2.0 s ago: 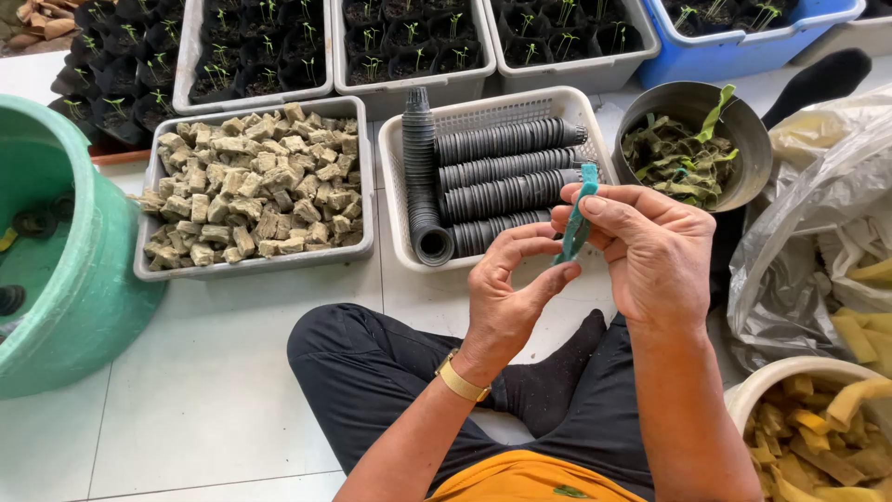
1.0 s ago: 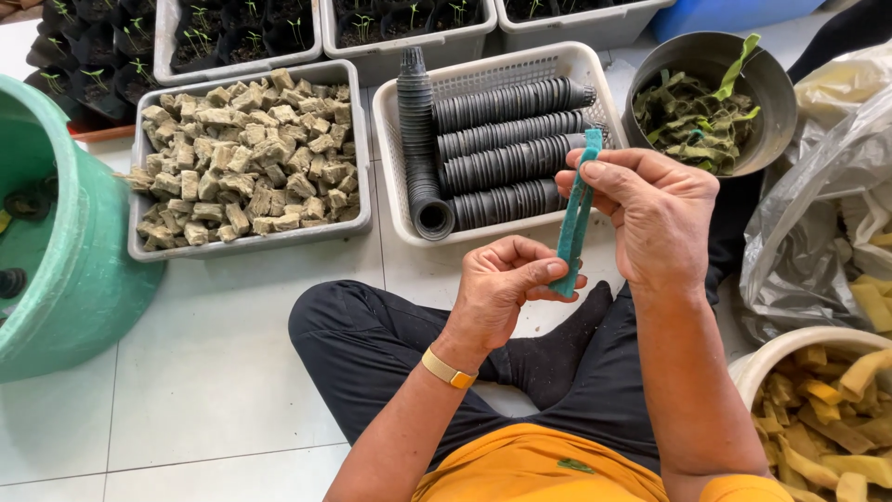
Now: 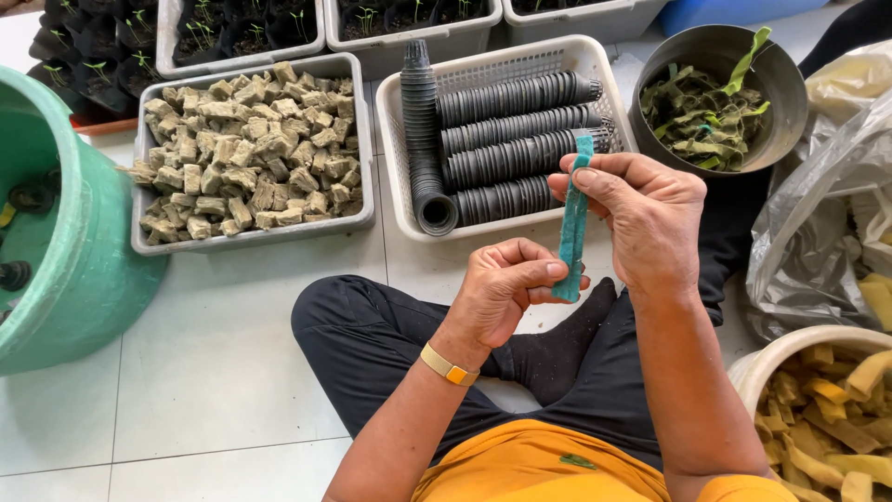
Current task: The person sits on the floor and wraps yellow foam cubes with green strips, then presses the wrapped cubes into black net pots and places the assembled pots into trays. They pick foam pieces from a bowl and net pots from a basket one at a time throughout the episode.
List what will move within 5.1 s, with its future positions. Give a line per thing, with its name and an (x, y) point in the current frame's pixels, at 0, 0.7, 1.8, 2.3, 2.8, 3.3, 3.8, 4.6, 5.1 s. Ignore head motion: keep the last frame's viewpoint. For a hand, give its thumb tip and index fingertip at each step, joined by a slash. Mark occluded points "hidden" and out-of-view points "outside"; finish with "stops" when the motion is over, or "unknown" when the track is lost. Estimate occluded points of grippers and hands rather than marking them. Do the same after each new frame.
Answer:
teal green fabric strip: (574, 218) (563, 237) (564, 260) (558, 280) (536, 292) (533, 294) (522, 311) (522, 300) (536, 291)
left hand: (554, 263)/(551, 266) (546, 249)/(552, 245) (547, 290)/(552, 264) (548, 298)/(553, 274) (535, 268)/(549, 263) (528, 268)/(541, 270) (518, 258)/(532, 262) (514, 279)/(519, 253) (532, 302)/(530, 268)
right hand: (585, 171)/(579, 162) (579, 190)/(570, 179) (583, 247)/(579, 232) (583, 237)/(603, 201) (555, 255)/(567, 216) (546, 262)/(554, 226) (540, 277)/(530, 264) (541, 270)/(535, 251) (551, 270)/(545, 262)

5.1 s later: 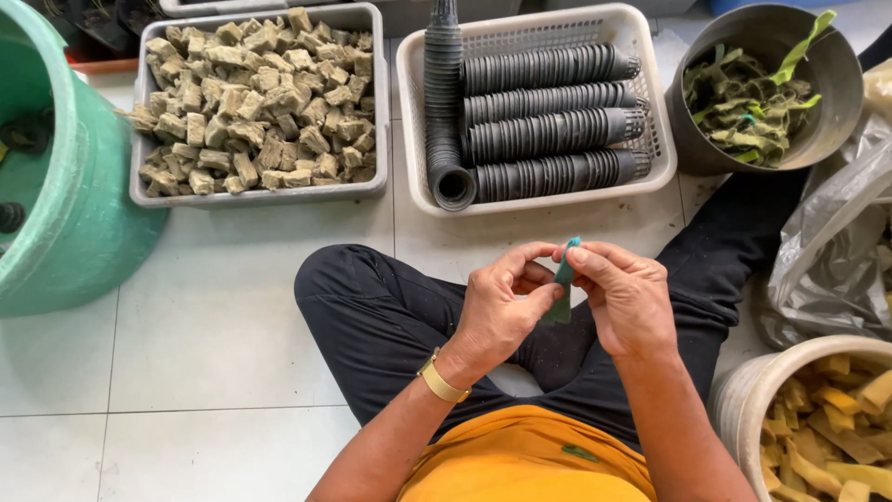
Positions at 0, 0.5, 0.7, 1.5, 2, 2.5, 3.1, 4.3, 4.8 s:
teal green fabric strip: (563, 278) (556, 285) (558, 287) (567, 276) (565, 272) (587, 275) (625, 250) (584, 236) (578, 241)
left hand: (558, 289)/(559, 253) (542, 262)/(562, 254) (549, 273)/(570, 270) (548, 288)/(559, 291) (548, 294)/(553, 293) (559, 303)/(558, 266) (534, 230)/(527, 225) (568, 245)/(574, 219) (575, 256)/(578, 229)
right hand: (581, 256)/(575, 247) (586, 253)/(567, 246) (583, 248)/(564, 246) (586, 244)/(584, 226) (581, 244)/(582, 227) (611, 244)/(602, 232) (662, 215)/(653, 205) (589, 247)/(586, 230) (586, 250)/(582, 236)

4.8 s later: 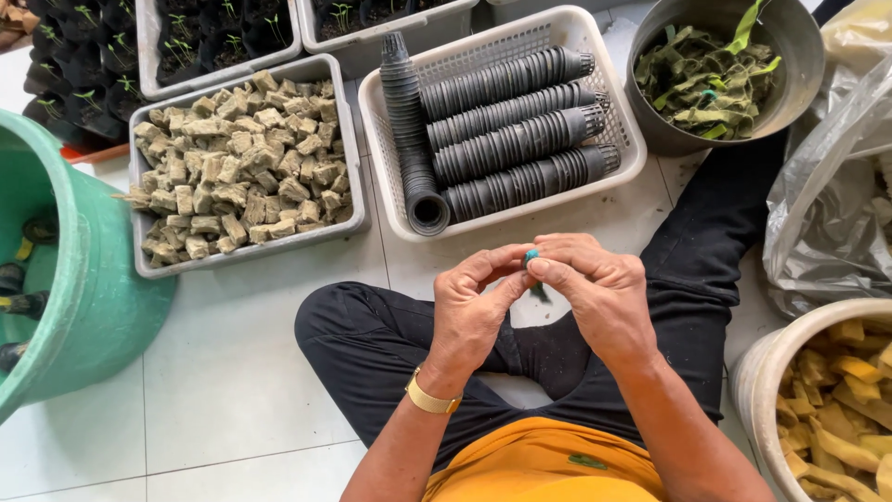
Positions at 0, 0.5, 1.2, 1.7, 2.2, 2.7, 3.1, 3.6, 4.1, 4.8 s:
teal green fabric strip: (532, 261) (515, 264) (508, 263) (512, 263) (522, 287) (516, 279) (537, 283) (576, 282) outside outside
yellow foam piece: hidden hidden hidden hidden hidden hidden hidden hidden outside (838, 450)
left hand: (532, 276)/(530, 249) (508, 272)/(507, 258) (479, 260)/(488, 246) (482, 261)/(489, 248) (499, 284)/(503, 273) (505, 275)/(506, 263) (521, 295)/(510, 250) (515, 312)/(520, 298) (498, 294)/(497, 254) (558, 311)/(561, 286)
right hand: (540, 268)/(536, 255) (527, 288)/(532, 265) (544, 287)/(548, 259) (548, 270)/(553, 259) (565, 279)/(566, 248) (543, 278)/(547, 251) (546, 294)/(539, 278) (612, 260)/(609, 244) outside (845, 487)/(840, 470)

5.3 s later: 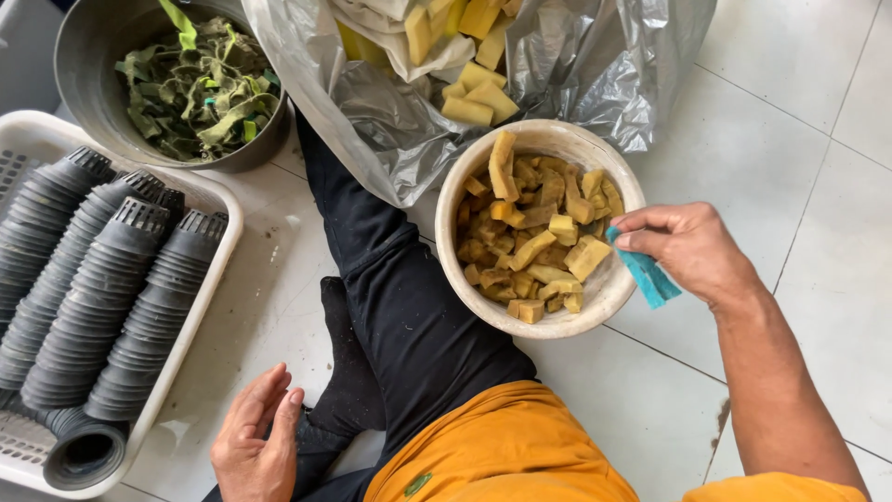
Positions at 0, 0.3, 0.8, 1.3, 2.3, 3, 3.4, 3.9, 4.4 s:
teal green fabric strip: (643, 269) (616, 283) (595, 266) (492, 353) (355, 375) (302, 388) (279, 462) outside (224, 482)
yellow foam piece: (588, 258) (597, 275) (531, 300) (423, 342) (334, 371) (292, 389) (246, 466) outside (171, 478)
left hand: (298, 395)/(281, 368) (297, 396)/(280, 369) (298, 402)/(283, 376) (426, 341)/(431, 293) (351, 378)/(296, 335) (306, 398)/(247, 354) (273, 445)/(138, 465) (210, 492)/outside (200, 467)/(175, 452)
right hand: (624, 234)/(615, 222) (602, 263)/(597, 253) (583, 243)/(576, 236) (474, 328)/(461, 321) (366, 369)/(352, 354) (323, 402)/(311, 385) (307, 410)/(284, 381) (200, 415)/(194, 407) (226, 485)/(208, 475)

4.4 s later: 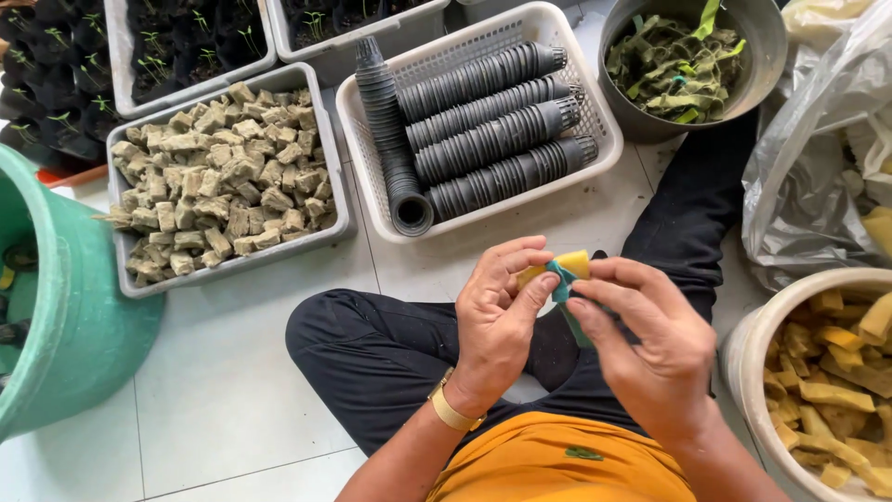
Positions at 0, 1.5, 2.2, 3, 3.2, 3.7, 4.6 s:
teal green fabric strip: (567, 300) (553, 291) (559, 291) (556, 319) (555, 317) (551, 303) (541, 293)
yellow foam piece: (557, 268) (557, 269) (557, 274) (541, 275) (547, 275) (543, 266) (533, 249)
left hand: (549, 279)/(548, 258) (529, 277)/(537, 267) (540, 283)/(541, 273) (534, 291)/(530, 250) (538, 289)/(545, 261) (539, 280)/(541, 260) (523, 258)/(525, 239)
right hand: (578, 302)/(585, 286) (543, 312)/(562, 279) (557, 299)/(565, 289) (554, 307)/(565, 292) (554, 308)/(559, 294) (546, 299)/(554, 286) (553, 296)/(541, 290)

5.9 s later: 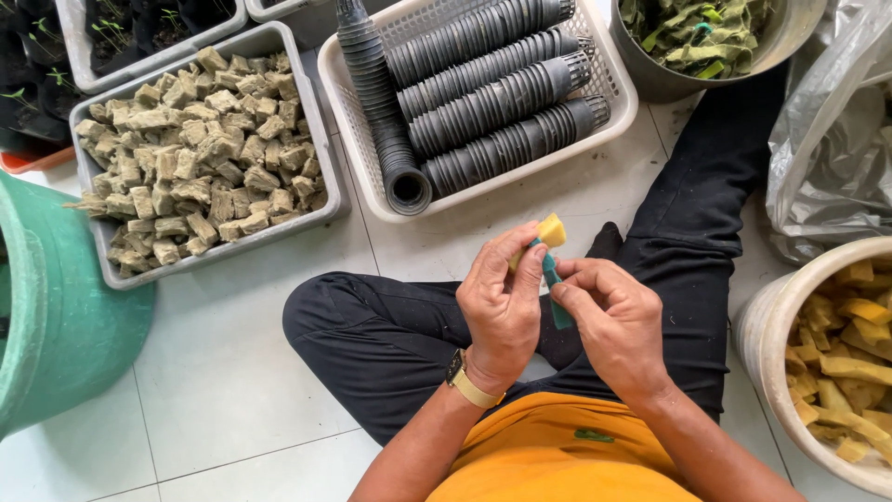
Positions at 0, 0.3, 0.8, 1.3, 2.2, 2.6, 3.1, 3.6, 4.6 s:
teal green fabric strip: (553, 283) (544, 288) (562, 298) (556, 293) (541, 279) (536, 274) (529, 248) (522, 220) (386, 173)
yellow foam piece: (541, 237) (537, 265) (575, 291) (546, 292) (531, 280) (525, 276) (537, 283) (517, 220) (370, 144)
left hand: (541, 250)/(535, 232) (533, 273)/(516, 231) (553, 302)/(563, 268) (546, 300)/(539, 243) (534, 296)/(539, 245) (516, 287)/(521, 232) (529, 283)/(535, 232) (516, 228)/(510, 211) (361, 156)/(355, 138)
right hand: (560, 290)/(560, 291) (576, 298)/(577, 279) (587, 273)/(583, 270) (561, 300)/(557, 272) (539, 312)/(539, 289) (547, 314)/(562, 301) (558, 275)/(554, 249) (585, 217)/(596, 176) (386, 162)/(387, 121)

